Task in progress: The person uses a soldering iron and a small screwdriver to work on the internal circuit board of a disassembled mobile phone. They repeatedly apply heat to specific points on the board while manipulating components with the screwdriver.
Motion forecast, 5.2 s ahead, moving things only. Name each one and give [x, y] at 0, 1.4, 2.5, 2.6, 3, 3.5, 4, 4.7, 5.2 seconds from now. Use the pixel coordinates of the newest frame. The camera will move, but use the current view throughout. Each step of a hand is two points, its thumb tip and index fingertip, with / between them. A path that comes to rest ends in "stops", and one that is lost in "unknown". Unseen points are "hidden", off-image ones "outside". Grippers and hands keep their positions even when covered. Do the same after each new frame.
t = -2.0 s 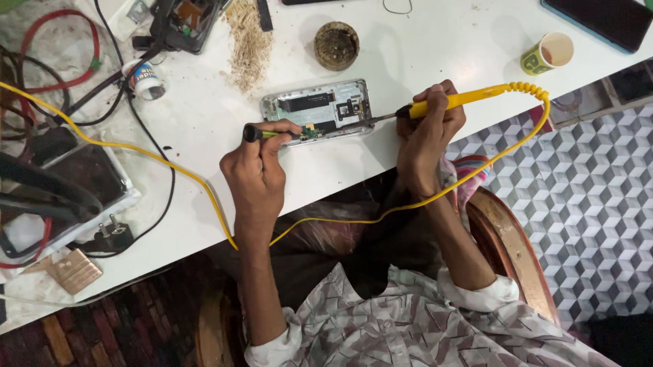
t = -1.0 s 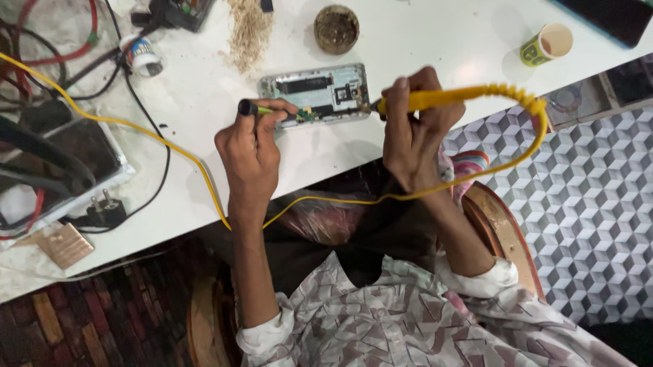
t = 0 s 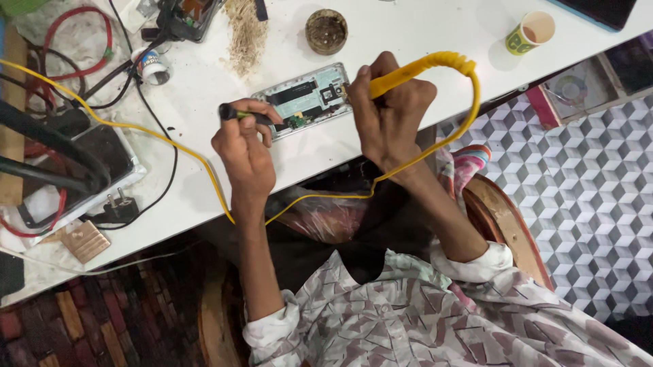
yellow soldering iron: [386, 83] [375, 91] [424, 39] [421, 43] [438, 46] [422, 81] [421, 81] [407, 81] [388, 88]
small green and black screwdriver: [241, 114] [260, 114] [255, 112] [255, 113] [250, 108] [250, 115] [250, 115] [253, 101] [263, 104]
left hand: [249, 112]/[263, 110] [267, 124]/[274, 113] [260, 117]/[266, 109] [261, 115]/[268, 109] [257, 111]/[264, 109] [255, 117]/[263, 112] [255, 118]/[262, 112] [258, 105]/[270, 101] [265, 107]/[276, 100]
right hand: [363, 70]/[368, 96] [342, 81]/[358, 103] [403, 22]/[401, 39] [403, 21]/[401, 39] [421, 39]/[417, 38] [408, 68]/[397, 83] [407, 69]/[399, 87] [381, 68]/[385, 89] [356, 93]/[354, 86]

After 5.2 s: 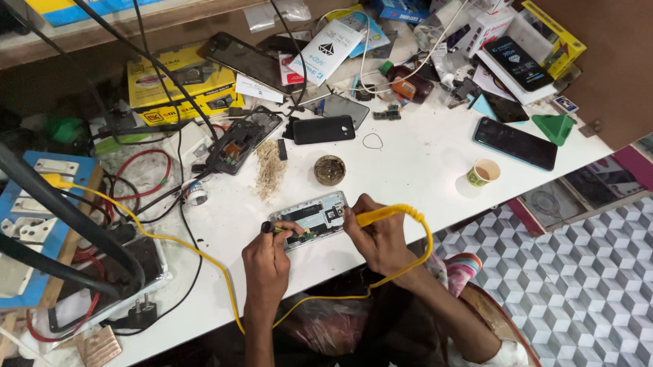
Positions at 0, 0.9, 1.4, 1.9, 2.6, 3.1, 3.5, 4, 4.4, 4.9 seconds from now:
yellow soldering iron: [370, 216] [371, 212] [368, 218] [368, 208] [363, 216] [363, 219] [361, 221] [413, 180] [395, 169] [394, 171]
right hand: [347, 220]/[345, 216] [347, 206]/[355, 225] [348, 209]/[356, 228] [347, 203]/[358, 222] [344, 217]/[342, 217] [343, 214]/[350, 224] [338, 219]/[341, 221] [402, 166]/[398, 173] [378, 165]/[375, 166] [377, 169]/[377, 163]

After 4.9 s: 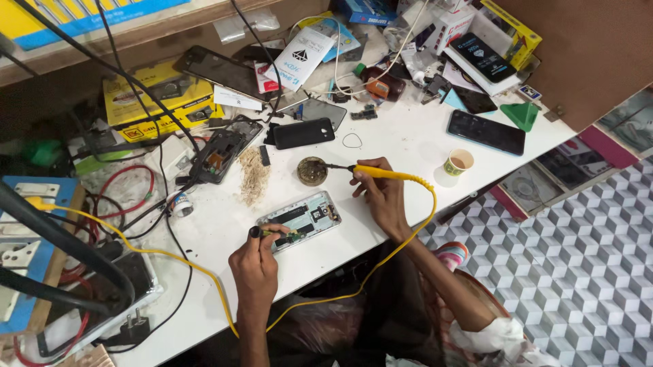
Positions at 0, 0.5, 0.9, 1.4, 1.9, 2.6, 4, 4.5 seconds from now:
yellow soldering iron: [375, 171] [376, 192] [377, 196] [377, 199] [393, 200] [404, 202] [392, 219] [385, 218]
right hand: [358, 170]/[359, 165] [360, 192]/[363, 179] [356, 194]/[362, 180] [357, 196]/[365, 184] [373, 196]/[383, 186] [393, 198]/[393, 192] [384, 217]/[381, 214] [375, 213]/[373, 214]

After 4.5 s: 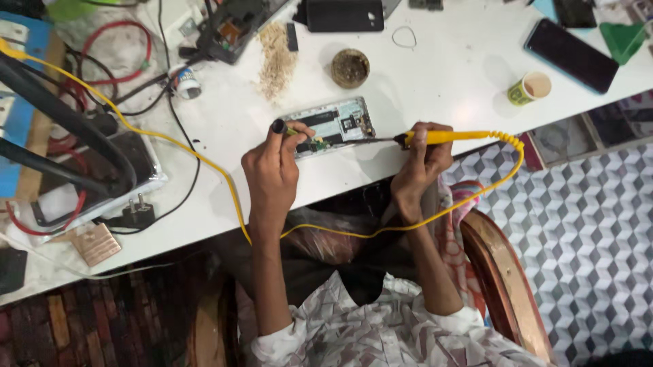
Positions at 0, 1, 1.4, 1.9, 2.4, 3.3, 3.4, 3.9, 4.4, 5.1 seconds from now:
yellow soldering iron: [433, 137] [398, 113] [395, 128] [401, 121] [385, 132] [435, 78] [430, 85] [435, 89] [465, 128] [442, 125]
small green and black screwdriver: [291, 131] [285, 118] [291, 132] [273, 126] [287, 135] [290, 134] [293, 139] [293, 137] [296, 141] [293, 131]
left hand: [286, 132]/[297, 124] [286, 121]/[298, 117] [292, 127]/[300, 123] [277, 133]/[289, 128] [287, 134]/[297, 130] [289, 138]/[299, 133] [293, 138]/[301, 134] [292, 135]/[299, 133] [296, 139]/[304, 138] [293, 130]/[300, 128]
right hand: [423, 128]/[419, 128] [372, 111]/[382, 116] [372, 124]/[385, 124] [377, 122]/[389, 127] [361, 129]/[374, 133] [419, 69]/[424, 73] [410, 74]/[415, 78] [415, 80]/[422, 80] [462, 114]/[447, 122] [440, 113]/[425, 124]

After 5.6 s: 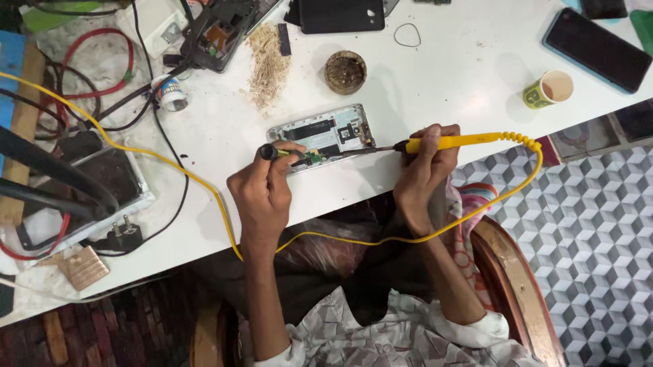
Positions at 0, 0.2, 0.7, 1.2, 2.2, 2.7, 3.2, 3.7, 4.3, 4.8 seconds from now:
yellow soldering iron: [443, 142] [445, 141] [452, 143] [448, 146] [434, 135] [427, 137] [439, 144] [436, 145] [434, 148] [453, 118]
small green circuit board: [313, 157] [313, 157] [313, 157] [310, 155] [320, 143] [316, 145] [315, 150] stops
right hand: [438, 129]/[425, 138] [438, 129]/[425, 137] [448, 130]/[434, 141] [443, 129]/[429, 140] [419, 124]/[417, 128] [415, 122]/[413, 132] [429, 127]/[427, 137] [425, 129]/[423, 141] [425, 130]/[423, 143] [447, 104]/[436, 112]

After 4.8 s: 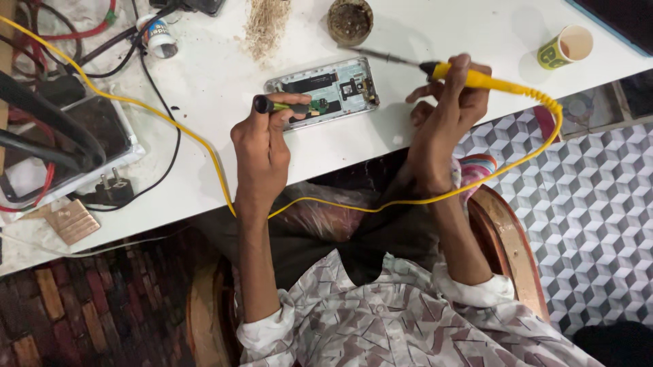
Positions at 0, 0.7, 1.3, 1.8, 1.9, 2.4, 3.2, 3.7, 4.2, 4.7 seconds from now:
yellow soldering iron: [469, 77] [453, 33] [448, 72] [444, 76] [441, 77] [434, 79] [381, 61] [388, 60] [370, 69] [471, 54]
right hand: [466, 60]/[451, 71] [434, 15]/[436, 20] [449, 54]/[431, 71] [440, 61]/[424, 75] [439, 62]/[424, 75] [429, 63]/[418, 72] [352, 58]/[358, 56] [368, 69]/[363, 46] [360, 85]/[336, 52] [462, 32]/[460, 41]

